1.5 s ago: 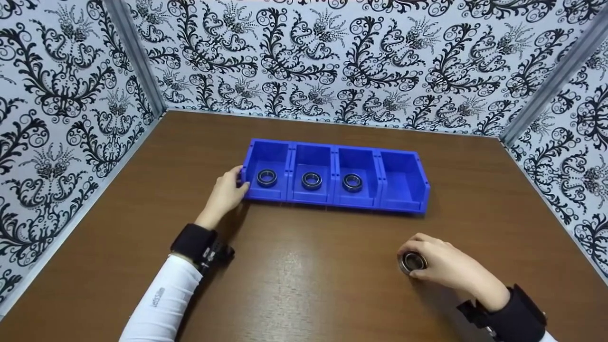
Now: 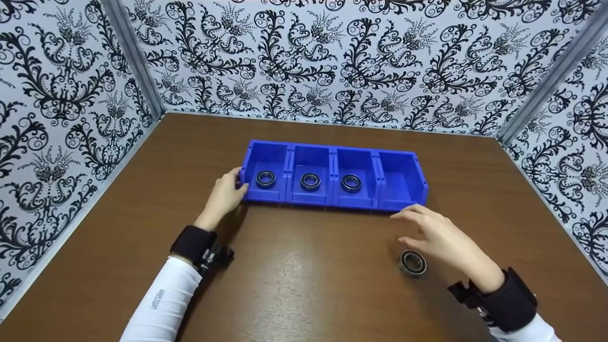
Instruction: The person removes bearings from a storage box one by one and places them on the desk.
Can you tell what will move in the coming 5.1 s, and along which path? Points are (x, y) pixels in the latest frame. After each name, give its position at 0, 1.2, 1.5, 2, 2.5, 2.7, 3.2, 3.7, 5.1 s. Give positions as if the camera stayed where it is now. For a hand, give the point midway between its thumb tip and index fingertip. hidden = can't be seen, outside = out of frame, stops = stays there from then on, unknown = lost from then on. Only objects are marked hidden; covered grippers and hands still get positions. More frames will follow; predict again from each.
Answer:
right hand: (397, 231) (387, 204) (383, 197) (376, 185) (369, 177) (368, 176) (359, 174) (354, 173) (346, 179)

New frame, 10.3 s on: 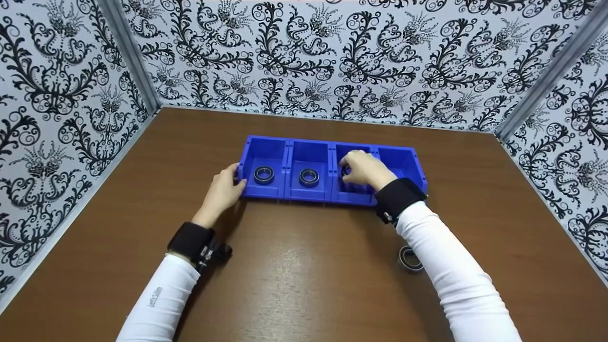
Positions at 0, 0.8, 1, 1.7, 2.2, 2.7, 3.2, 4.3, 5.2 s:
black and silver ball bearing: (351, 169) (353, 166) (353, 164) (355, 160) (356, 160) (357, 160) (357, 165) (358, 176) (359, 191)
right hand: (346, 176) (348, 171) (348, 169) (349, 165) (349, 165) (351, 166) (350, 170) (356, 185) (356, 200)

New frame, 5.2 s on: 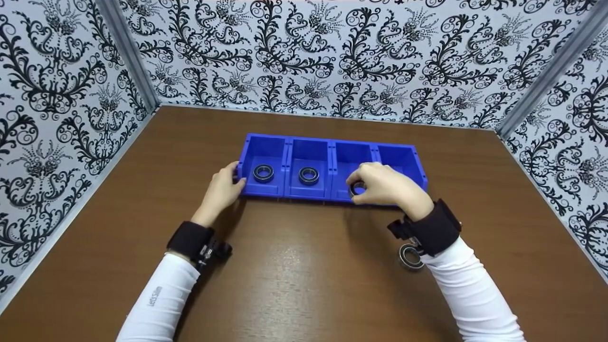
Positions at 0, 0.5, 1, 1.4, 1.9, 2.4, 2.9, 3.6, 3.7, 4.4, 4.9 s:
black and silver ball bearing: (359, 189) (359, 197) (360, 205) (360, 212) (361, 220) (361, 227) (361, 234) (358, 243) (358, 245) (356, 247) (354, 249)
right hand: (356, 198) (353, 203) (355, 212) (356, 221) (357, 228) (357, 237) (356, 245) (357, 253) stops

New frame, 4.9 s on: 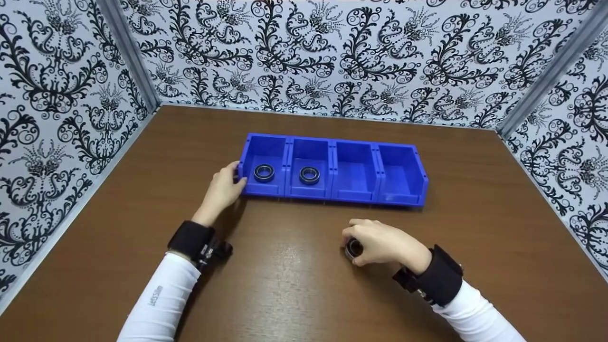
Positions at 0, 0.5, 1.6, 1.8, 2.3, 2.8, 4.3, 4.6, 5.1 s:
right hand: (355, 257) (353, 258) (353, 258) (353, 257) (352, 258) (353, 258) (361, 229) (371, 221) (390, 204)

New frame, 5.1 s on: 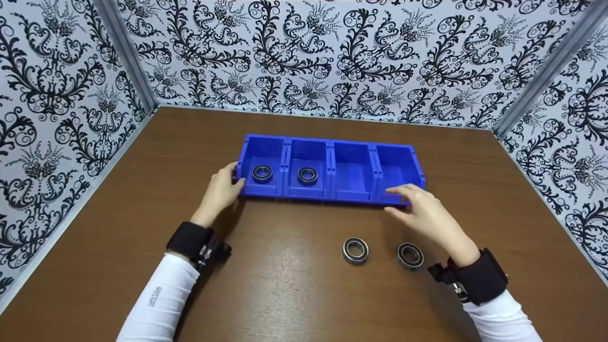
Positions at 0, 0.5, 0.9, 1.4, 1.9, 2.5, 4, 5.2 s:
right hand: (388, 203) (408, 189) (419, 184) (424, 183) (421, 183) (418, 181) stops

